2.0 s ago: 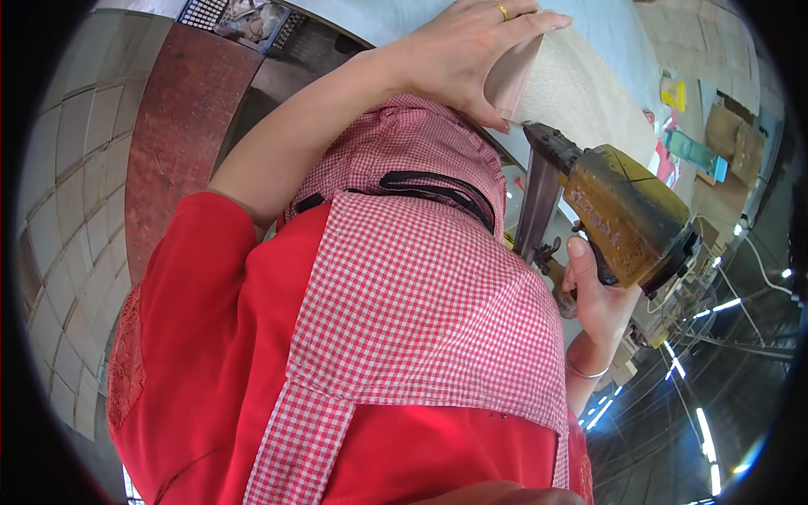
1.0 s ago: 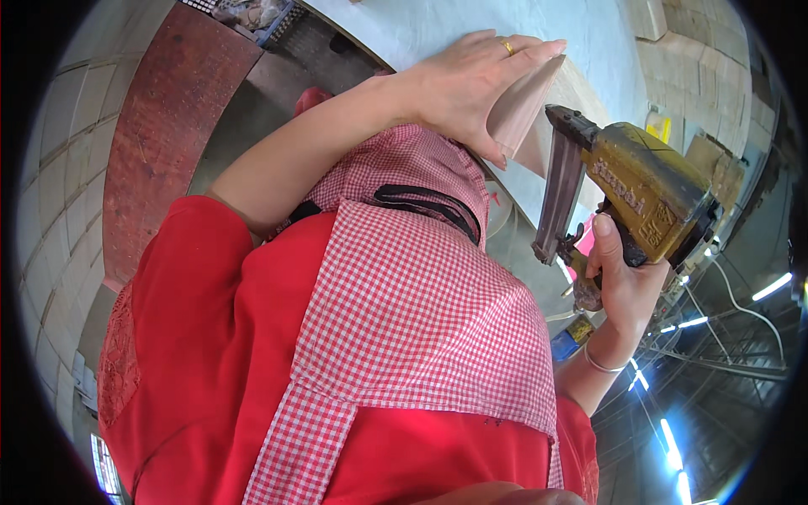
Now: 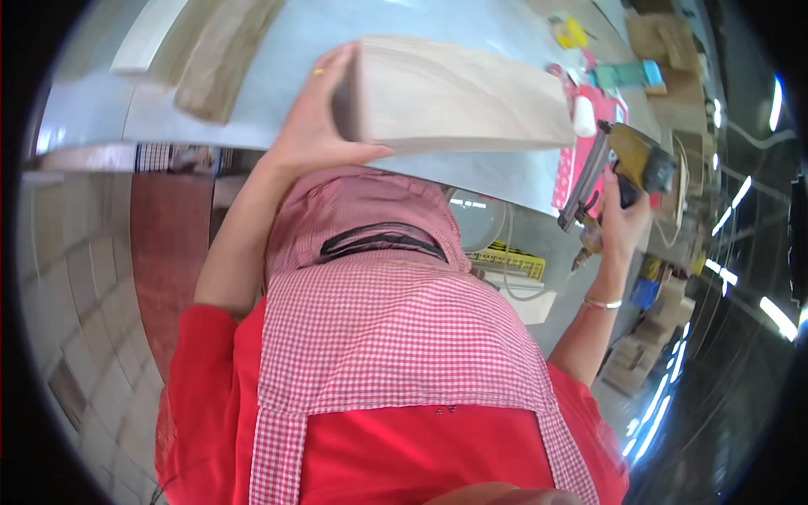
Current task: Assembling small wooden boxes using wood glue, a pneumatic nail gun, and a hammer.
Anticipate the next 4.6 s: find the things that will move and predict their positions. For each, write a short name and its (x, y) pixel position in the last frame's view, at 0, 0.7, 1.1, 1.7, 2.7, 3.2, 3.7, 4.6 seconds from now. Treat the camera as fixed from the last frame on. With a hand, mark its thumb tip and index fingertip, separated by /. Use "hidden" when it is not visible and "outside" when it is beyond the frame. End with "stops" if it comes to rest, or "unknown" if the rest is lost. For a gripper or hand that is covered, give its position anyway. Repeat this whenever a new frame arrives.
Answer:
open rectangular wooden box: (448, 98) (611, 49) (615, 66) (647, 63) (637, 54) (616, 46) (588, 31) (421, 34)
yellow pneumatic nail gun: (619, 170) (589, 184) stops
wooden-handled hammer: hidden (616, 214) (609, 198) (718, 147) (723, 134) (721, 111) (703, 105) (625, 202)
left hand: (380, 151)/(363, 46) (659, 53)/outside (667, 91)/(661, 6) (631, 48)/(681, 56) (621, 52)/(673, 12) (618, 44)/outside (594, 59)/(575, 37) (371, 62)/(380, 18)
right hand: (609, 174)/(617, 171) (594, 181)/(594, 181) (597, 217)/(602, 224) (687, 207)/(715, 183) (698, 210)/(727, 174) (694, 193)/(725, 153) (685, 192)/(718, 153) (620, 205)/(630, 200)

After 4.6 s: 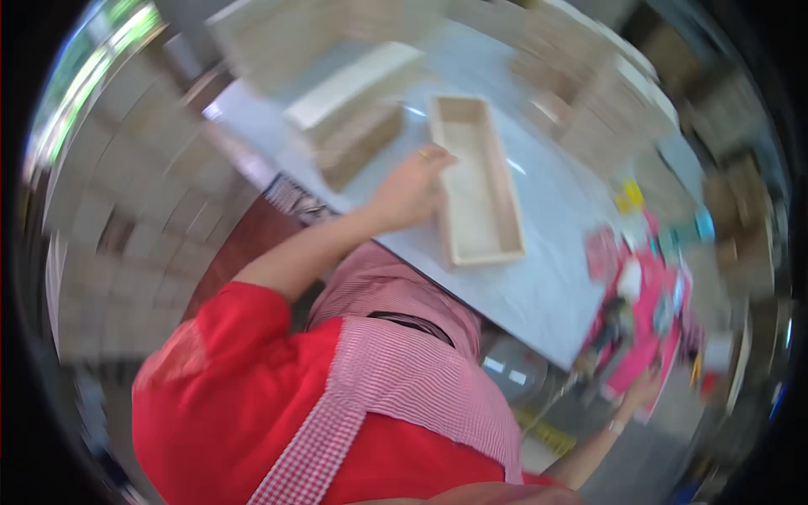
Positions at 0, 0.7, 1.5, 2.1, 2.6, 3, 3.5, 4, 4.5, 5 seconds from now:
open rectangular wooden box: (477, 181) (495, 152) (47, 247) (52, 258) hidden hidden hidden hidden hidden hidden
wooden-handled hammer: (654, 360) hidden hidden hidden (645, 375) stops
stack of small wooden panels: (545, 111) (545, 111) (545, 111) (545, 111) (545, 111) (545, 111) (545, 111) (521, 104) (630, 56) (627, 74)
left hand: (440, 194)/(452, 162) (477, 219)/(457, 167) unknown
right hand: (649, 363)/(661, 358) (535, 221)/(531, 241) (385, 188)/(384, 171) (389, 210)/(389, 193) (447, 220)/(456, 208) (544, 193)/(554, 188) (528, 145)/(545, 143) (507, 133)/(530, 130) (608, 117)/(635, 117) (600, 108)/(625, 112)

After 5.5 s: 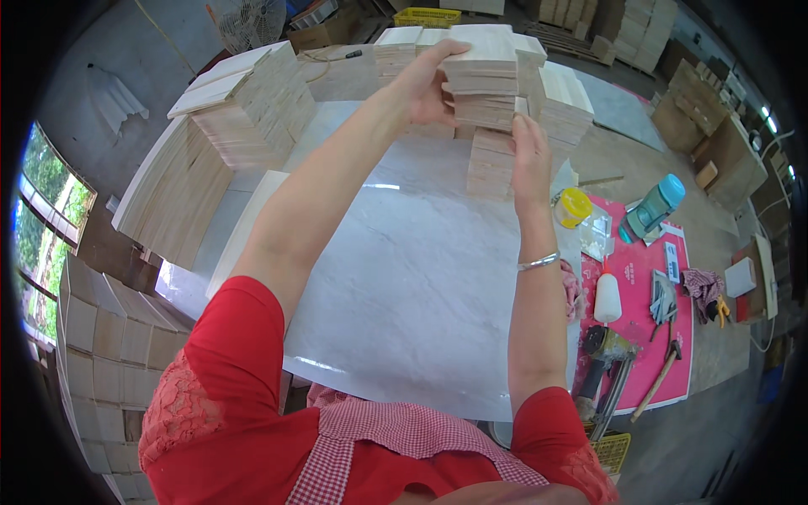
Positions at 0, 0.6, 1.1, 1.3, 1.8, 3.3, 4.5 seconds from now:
stack of small wooden panels: (484, 78) (411, 326) (417, 345) (417, 343) (430, 331) stops
white glue bottle with red nozzle: (607, 298) (607, 298) (607, 298) (607, 298) (607, 298) (477, 295) (529, 300)
left hand: (466, 50)/(474, 78) (389, 370)/(379, 289) (426, 393)/(392, 293) (427, 387)/(390, 295) (431, 377)/(406, 286) stops
right hand: (511, 126)/(512, 117) (419, 346)/(441, 280) (476, 350)/(455, 303) (477, 348)/(457, 302) (485, 330)/(474, 294) (479, 297)/(508, 262) (528, 299)/(556, 266)

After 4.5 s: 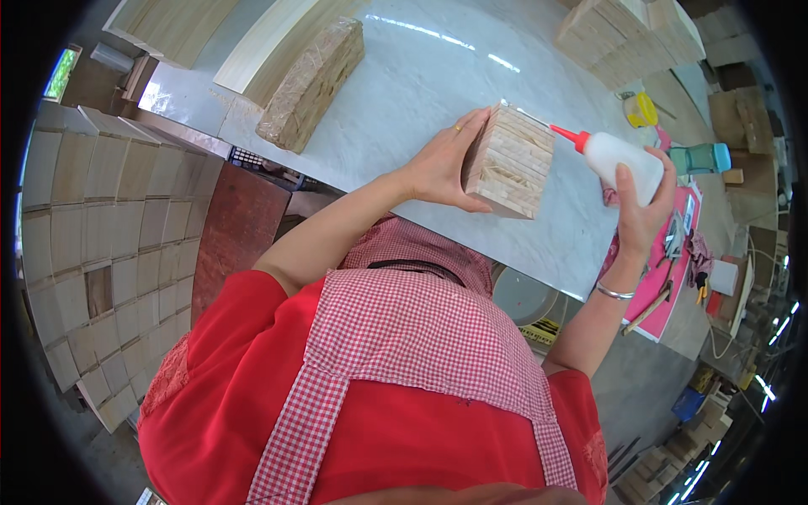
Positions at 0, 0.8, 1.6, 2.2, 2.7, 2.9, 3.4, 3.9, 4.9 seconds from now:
white glue bottle with red nozzle: (621, 164) (624, 170) (624, 174) (604, 162) (592, 160) (595, 163) (601, 170) (608, 177) (623, 196)
right hand: (619, 163)/(647, 148) (620, 167)/(648, 153) (622, 173)/(646, 159) (604, 160)/(628, 146) (594, 158)/(620, 143) unknown

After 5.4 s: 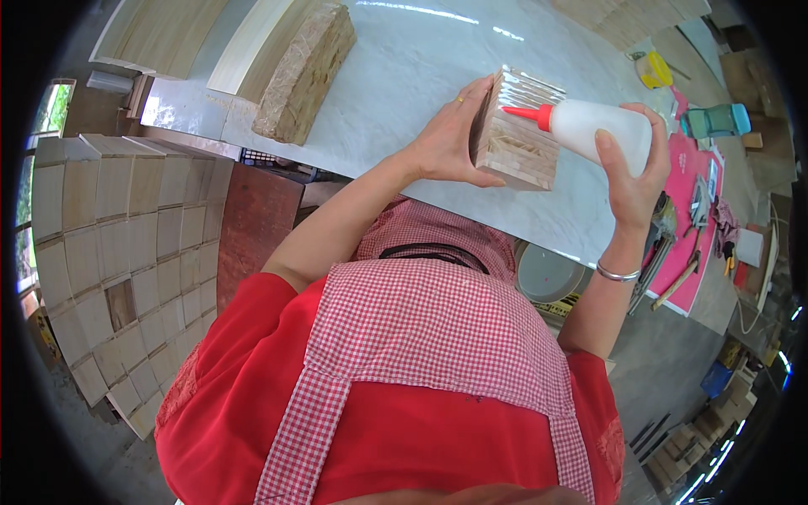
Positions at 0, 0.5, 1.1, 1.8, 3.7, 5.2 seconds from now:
white glue bottle with red nozzle: (598, 135) (642, 165) (635, 160) (608, 148) (607, 162) (636, 191)
right hand: (599, 132)/(626, 111) (642, 162)/(667, 145) (633, 158)/(662, 138) (607, 146)/(636, 121) (607, 160)/(635, 136) (638, 192)/(664, 168)

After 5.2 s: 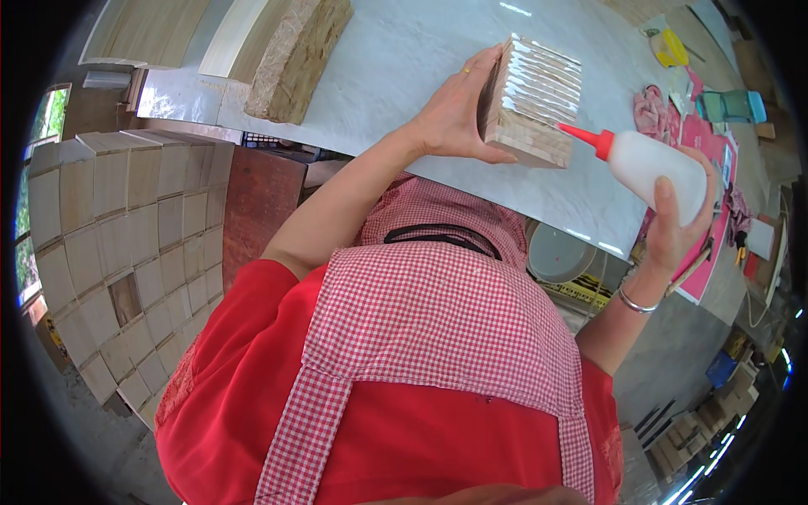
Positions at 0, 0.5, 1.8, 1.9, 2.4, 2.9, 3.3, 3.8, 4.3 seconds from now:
stack of small wooden panels: (533, 100) (533, 100) (533, 101) (534, 101) (535, 100) (536, 99) (537, 98) (537, 97) (511, 107)
white glue bottle with red nozzle: (655, 174) (628, 159) (660, 196) (653, 190) (627, 177) (643, 195) (614, 181) (680, 217) (691, 165)
right hand: (657, 175)/(684, 151) (628, 159)/(659, 129) (659, 195)/(688, 169) (653, 190)/(683, 163) (629, 178)/(657, 144) (646, 195)/(679, 167) (616, 183)/(650, 148) (683, 219)/(705, 203) (692, 163)/(701, 178)

